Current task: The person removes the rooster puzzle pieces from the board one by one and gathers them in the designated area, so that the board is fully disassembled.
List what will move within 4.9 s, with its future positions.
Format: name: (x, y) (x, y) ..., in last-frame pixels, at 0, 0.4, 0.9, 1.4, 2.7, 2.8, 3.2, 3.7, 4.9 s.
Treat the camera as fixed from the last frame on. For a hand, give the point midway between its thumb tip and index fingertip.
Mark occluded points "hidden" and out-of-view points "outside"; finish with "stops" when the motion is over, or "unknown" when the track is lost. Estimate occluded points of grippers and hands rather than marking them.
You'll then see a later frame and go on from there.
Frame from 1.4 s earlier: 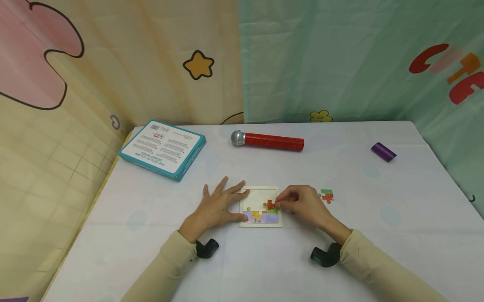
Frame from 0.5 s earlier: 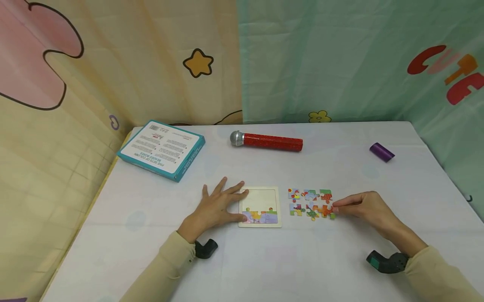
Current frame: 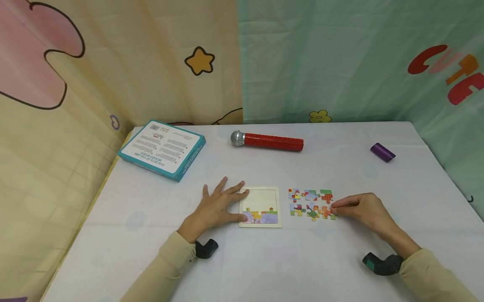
right hand: (331, 210) (330, 207) (322, 200) (282, 204) (250, 213) (250, 213) (250, 216) stops

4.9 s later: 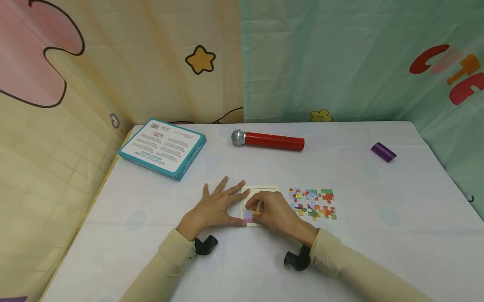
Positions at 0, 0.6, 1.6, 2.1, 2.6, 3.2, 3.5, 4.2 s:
purple and pink corner puzzle piece: (249, 216) (249, 216) (293, 233) (299, 234) stops
right hand: (248, 216) (249, 213) (293, 228) (300, 229) (299, 229) (300, 227) (293, 218) (263, 216)

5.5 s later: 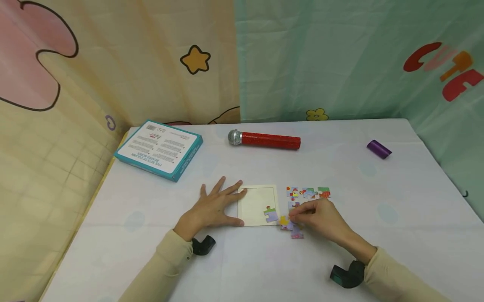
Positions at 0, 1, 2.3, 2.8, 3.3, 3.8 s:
yellow and purple puzzle piece: (287, 223) (314, 232) hidden hidden (314, 233) (314, 233)
purple and green corner puzzle piece: (271, 215) (271, 215) (271, 215) (270, 217) (287, 220) (333, 232)
right hand: (290, 220) (317, 230) (272, 211) (269, 215) (286, 213) (331, 224)

